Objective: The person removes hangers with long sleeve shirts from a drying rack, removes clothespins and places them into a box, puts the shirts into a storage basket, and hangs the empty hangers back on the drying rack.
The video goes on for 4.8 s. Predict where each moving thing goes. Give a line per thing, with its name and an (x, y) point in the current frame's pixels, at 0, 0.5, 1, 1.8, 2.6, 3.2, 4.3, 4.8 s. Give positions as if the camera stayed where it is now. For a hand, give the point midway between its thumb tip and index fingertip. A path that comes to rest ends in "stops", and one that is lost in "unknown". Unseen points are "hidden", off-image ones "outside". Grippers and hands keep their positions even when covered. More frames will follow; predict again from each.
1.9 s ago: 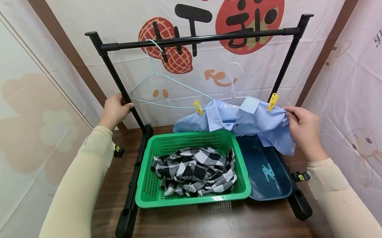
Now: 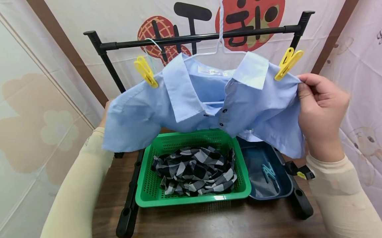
light blue shirt: (218, 111) (211, 135) (210, 140) (204, 149) (205, 151) (206, 151) (207, 155) (207, 154)
white wire hanger: (220, 52) (212, 91) (209, 99) (196, 113) (191, 120) (192, 122) (201, 132) (201, 131)
yellow clothespin: (288, 63) (267, 98) (259, 106) (246, 115) (239, 120) (234, 126) (244, 137) (244, 137)
yellow clothespin: (146, 72) (152, 111) (154, 117) (146, 135) (148, 139) (147, 138) (152, 141) (153, 141)
right hand: (290, 79) (271, 110) (262, 117) (250, 125) (245, 127) (249, 134) (238, 131) (238, 135)

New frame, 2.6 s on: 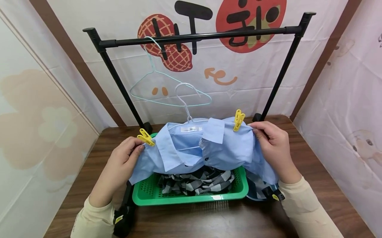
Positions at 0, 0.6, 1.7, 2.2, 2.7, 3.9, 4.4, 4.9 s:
light blue shirt: (203, 151) (204, 151) (205, 155) (205, 154) (205, 153) (196, 139) (195, 136) (188, 131)
white wire hanger: (190, 120) (191, 122) (200, 132) (199, 130) (197, 128) (168, 106) (163, 103) (152, 99)
yellow clothespin: (238, 120) (233, 126) (243, 137) (242, 137) (246, 135) (275, 127) (285, 128) (277, 131)
yellow clothespin: (146, 138) (145, 136) (150, 140) (151, 140) (149, 139) (123, 128) (118, 128) (109, 126)
left hand: (138, 147) (136, 144) (139, 148) (140, 147) (139, 147) (114, 138) (110, 136) (101, 134)
right hand: (244, 128) (248, 134) (236, 131) (236, 135) (242, 132) (271, 124) (279, 126) (271, 129)

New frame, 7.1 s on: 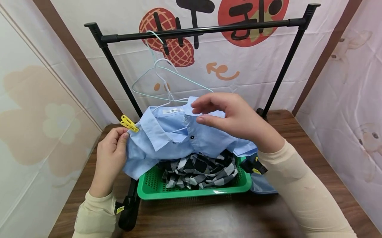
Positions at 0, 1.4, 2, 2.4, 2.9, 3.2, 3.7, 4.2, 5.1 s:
light blue shirt: (194, 138) (219, 117) (217, 118) (217, 119) (217, 120) (217, 120) (216, 120) (218, 119) (197, 139)
white wire hanger: (171, 100) (174, 95) (175, 98) (177, 101) (178, 102) (179, 103) (178, 102) (180, 103) (177, 103)
yellow clothespin: (129, 124) (132, 126) (133, 128) (134, 126) (135, 126) (134, 127) (134, 126) (127, 121) (176, 108)
right hand: (188, 115) (116, 113) (115, 116) (121, 125) (121, 125) (120, 124) (117, 119) (111, 115) (167, 107)

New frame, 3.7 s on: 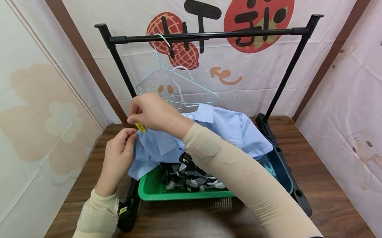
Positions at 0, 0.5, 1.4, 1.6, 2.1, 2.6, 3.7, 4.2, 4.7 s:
light blue shirt: (219, 123) (221, 122) (199, 142) (200, 141) (201, 138) (202, 139) (201, 136) (198, 129) (203, 136)
white wire hanger: (182, 104) (184, 105) (181, 106) (183, 106) (185, 106) (185, 107) (177, 103) (170, 98) (182, 106)
yellow clothespin: (140, 126) (134, 121) (186, 110) (200, 110) (236, 118) (258, 127) (280, 130) (268, 176) (268, 176)
left hand: (130, 133) (131, 133) (130, 134) (132, 135) (132, 135) (133, 134) (126, 132) (120, 130) (129, 132)
right hand: (123, 119) (118, 115) (174, 109) (190, 109) (230, 117) (254, 127) (273, 130) (271, 133) (266, 129)

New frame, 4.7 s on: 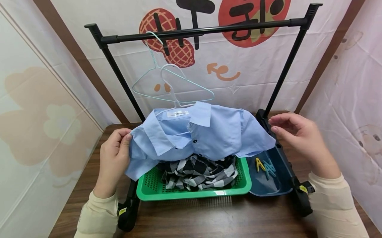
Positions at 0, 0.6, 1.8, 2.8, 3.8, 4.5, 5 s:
light blue shirt: (200, 135) (202, 143) (203, 145) (207, 144) (211, 144) stops
white wire hanger: (177, 105) (190, 114) (192, 119) (191, 120) (189, 119) (190, 120) (193, 119)
left hand: (124, 134) (133, 138) (139, 137) (158, 132) (173, 127) (172, 126) (176, 125)
right hand: (264, 126) (250, 130) (251, 132) (251, 132) (248, 134) (243, 134) (214, 126)

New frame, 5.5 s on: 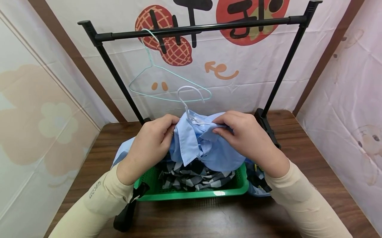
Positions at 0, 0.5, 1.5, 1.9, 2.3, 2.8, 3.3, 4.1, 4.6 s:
light blue shirt: (206, 145) (205, 145) (203, 145) (202, 145) (201, 145) (201, 145) (200, 143) (198, 145) (197, 144)
white wire hanger: (190, 119) (185, 118) (175, 119) (172, 118) (170, 117) (169, 116) (165, 116) (158, 115) (157, 115)
left hand: (171, 125) (167, 125) (158, 124) (155, 124) (153, 122) (152, 122) (149, 122) (143, 123) (142, 122)
right hand: (205, 129) (208, 130) (224, 132) (230, 133) (234, 134) (237, 133) (240, 133) (238, 134) (237, 137)

